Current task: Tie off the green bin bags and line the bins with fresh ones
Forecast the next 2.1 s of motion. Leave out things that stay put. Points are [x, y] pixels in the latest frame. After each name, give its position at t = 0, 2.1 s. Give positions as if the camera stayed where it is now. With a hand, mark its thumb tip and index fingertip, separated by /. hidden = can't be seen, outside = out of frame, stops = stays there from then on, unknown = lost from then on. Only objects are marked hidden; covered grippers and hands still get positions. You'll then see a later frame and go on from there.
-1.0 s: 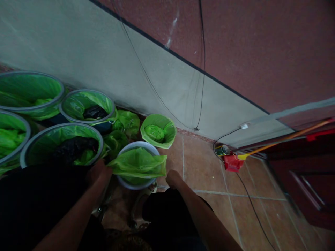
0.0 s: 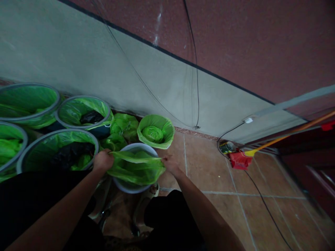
left hand: [110, 156]/[111, 154] [132, 152]/[132, 155]
right hand: [162, 159]/[160, 162] [154, 155]/[153, 156]

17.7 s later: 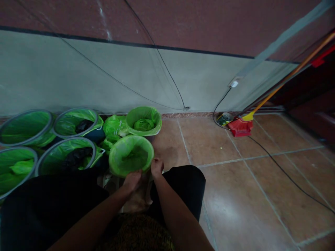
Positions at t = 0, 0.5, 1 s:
left hand: [138, 179]/[141, 176] [123, 179]/[128, 180] [142, 168]/[144, 165]

